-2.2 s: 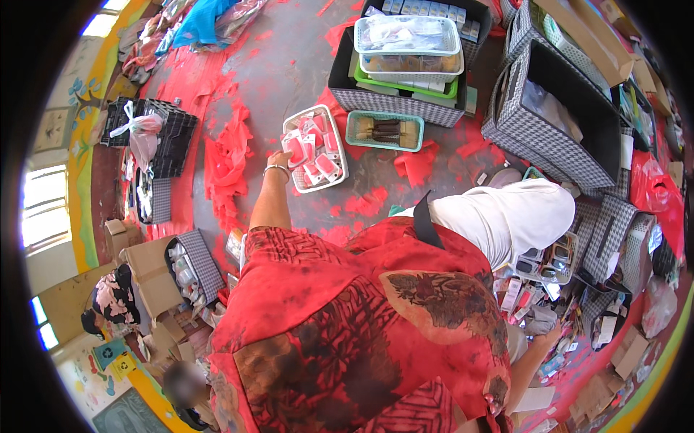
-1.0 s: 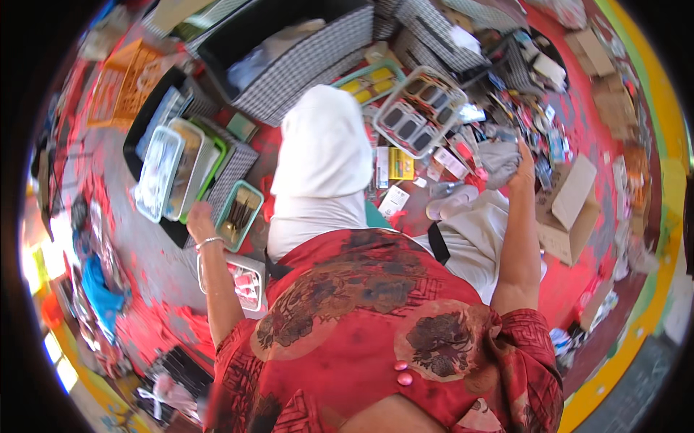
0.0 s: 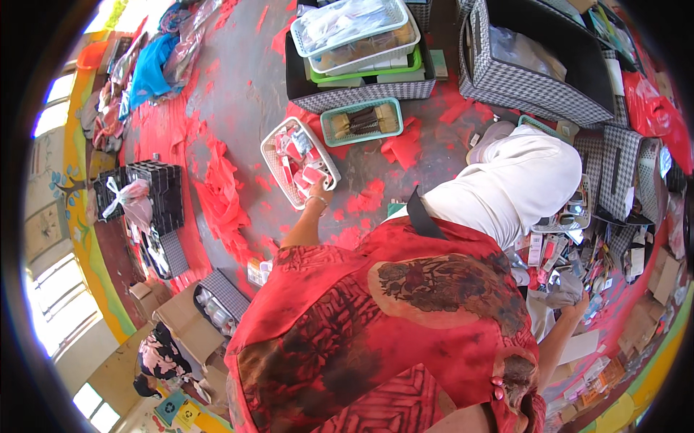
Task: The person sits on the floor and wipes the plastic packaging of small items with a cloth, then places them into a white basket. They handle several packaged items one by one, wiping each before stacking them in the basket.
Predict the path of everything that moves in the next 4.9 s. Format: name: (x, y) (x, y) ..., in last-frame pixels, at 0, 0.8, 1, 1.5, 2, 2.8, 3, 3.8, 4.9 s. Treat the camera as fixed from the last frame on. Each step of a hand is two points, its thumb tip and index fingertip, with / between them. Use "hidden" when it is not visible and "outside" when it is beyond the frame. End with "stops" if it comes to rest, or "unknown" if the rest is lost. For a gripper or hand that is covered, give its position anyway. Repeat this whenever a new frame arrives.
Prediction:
white plastic basket of pink packaged items: (298, 162) (298, 166) (318, 173) (364, 170) (367, 166) (367, 166) (367, 166) (367, 166) hidden
grey wiping cloth: (564, 290) (575, 291) (572, 291) (565, 293) (560, 297) (552, 301) (551, 302) (559, 294) (582, 318)
left hand: (330, 192)/(322, 177) (345, 191)/(336, 186) (369, 187)/(363, 182) (401, 157)/(401, 154) (351, 161)/(342, 152) (373, 166)/(364, 166) (374, 159)/(364, 161) (368, 140)/(369, 130) (601, 208)/(596, 207)
right hand: (583, 286)/(577, 277) (591, 286)/(585, 277) (589, 286)/(583, 277) (583, 287)/(576, 278) (580, 289)/(573, 280) (571, 297)/(567, 289) (569, 298)/(565, 290) (578, 297)/(577, 292) (589, 336)/(592, 331)

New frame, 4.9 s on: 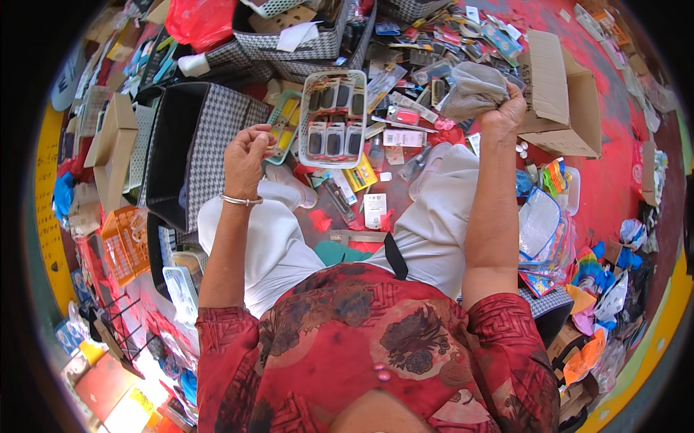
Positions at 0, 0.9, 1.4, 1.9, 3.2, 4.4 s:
grey wiping cloth: (473, 91) (426, 129) (424, 136) hidden (353, 53) (362, 73)
pink sponge in blister pack: (404, 115) hidden hidden (398, 102) (350, 90) hidden
left hand: (265, 134)/(272, 134) (319, 101)/(323, 98) (325, 105)/(331, 101) (328, 92)/(331, 88) (340, 71)/(368, 76) (316, 71)/(350, 71)
right hand: (505, 76)/(498, 69) (403, 122)/(403, 118) (404, 124)/(406, 116) (403, 111)/(406, 110) (358, 69)/(354, 56) (333, 89)/(337, 82)

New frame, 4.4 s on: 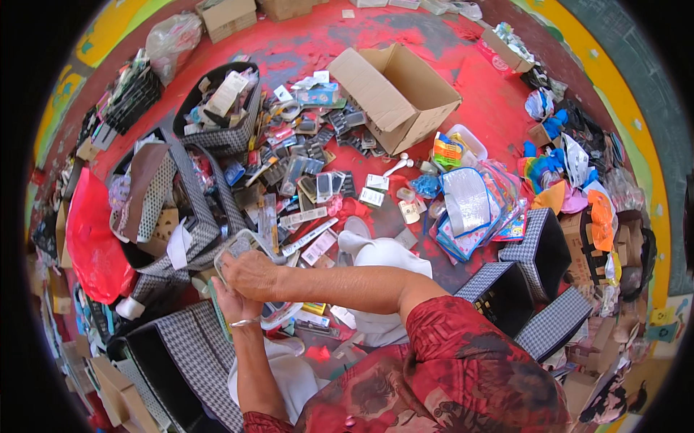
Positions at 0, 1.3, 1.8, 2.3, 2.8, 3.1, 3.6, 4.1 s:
grey wiping cloth: (241, 248) (256, 270) (239, 273) (223, 275) (252, 269) (255, 253) (296, 224) (312, 213)
pink sponge in blister pack: hidden (217, 269) (261, 284) (236, 288) (193, 425) outside outside (384, 421)
left hand: (212, 272)/(233, 250) (198, 278)/(209, 255) (239, 269)/(256, 258) (217, 280)/(231, 272) outside/(187, 422) outside outside (383, 429)/(382, 426)
right hand: (233, 279)/(231, 270) (244, 246)/(240, 244) (236, 255)/(234, 251) (237, 271)/(236, 266) (227, 247)/(227, 239) (230, 236)/(232, 225) (273, 214)/(274, 209) (292, 200)/(294, 196)

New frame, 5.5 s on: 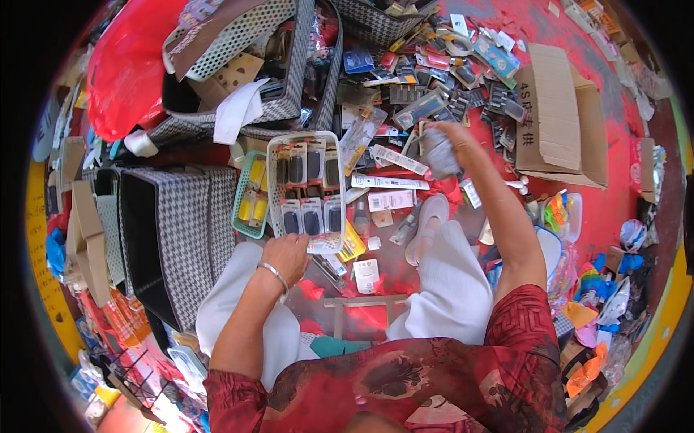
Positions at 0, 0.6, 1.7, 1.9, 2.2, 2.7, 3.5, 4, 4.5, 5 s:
grey wiping cloth: (439, 152) (407, 181) (431, 170) (419, 180) (391, 209) (319, 190) (319, 198) (352, 196) (360, 204) (343, 180)
pink sponge in blister pack: hidden hidden (406, 141) (381, 169) (344, 211) (326, 184) (303, 193) (313, 198) (294, 195) (317, 200)
left hand: (309, 257)/(306, 239) (317, 265)/(318, 246) (328, 240)/(326, 220) (315, 195)/(331, 200) (321, 193)/(349, 201) (319, 198)/(335, 191) (288, 187)/(316, 184) (299, 188)/(312, 184) (274, 182)/(301, 181) (319, 198)/(322, 194)
right hand: (431, 125)/(427, 129) (388, 193)/(388, 191) (429, 145)/(428, 150) (409, 158)/(408, 165) (367, 184)/(367, 194) (322, 212)/(327, 201) (329, 246)/(325, 240) (342, 180)/(340, 173) (358, 180)/(352, 178) (354, 179)/(353, 175)

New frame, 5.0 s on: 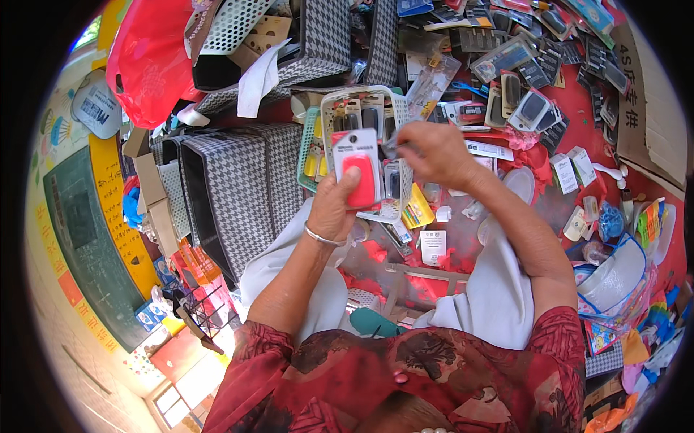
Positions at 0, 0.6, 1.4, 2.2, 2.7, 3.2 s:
grey wiping cloth: (393, 147) (361, 175) hidden (452, 214) (434, 278) (507, 213)
pink sponge in blister pack: (358, 171) (342, 165) (355, 177) (294, 329) (356, 344) hidden
left hand: (356, 170)/(369, 162) (336, 159)/(360, 155) (341, 166)/(364, 164) (286, 331)/(291, 327) (349, 346)/(355, 343) (377, 335)/(375, 333)
right hand: (405, 146)/(405, 141) (377, 207)/(372, 202) (419, 137)/(424, 142) (414, 171)/(433, 178) (390, 226)/(403, 235) (484, 172)/(491, 173)

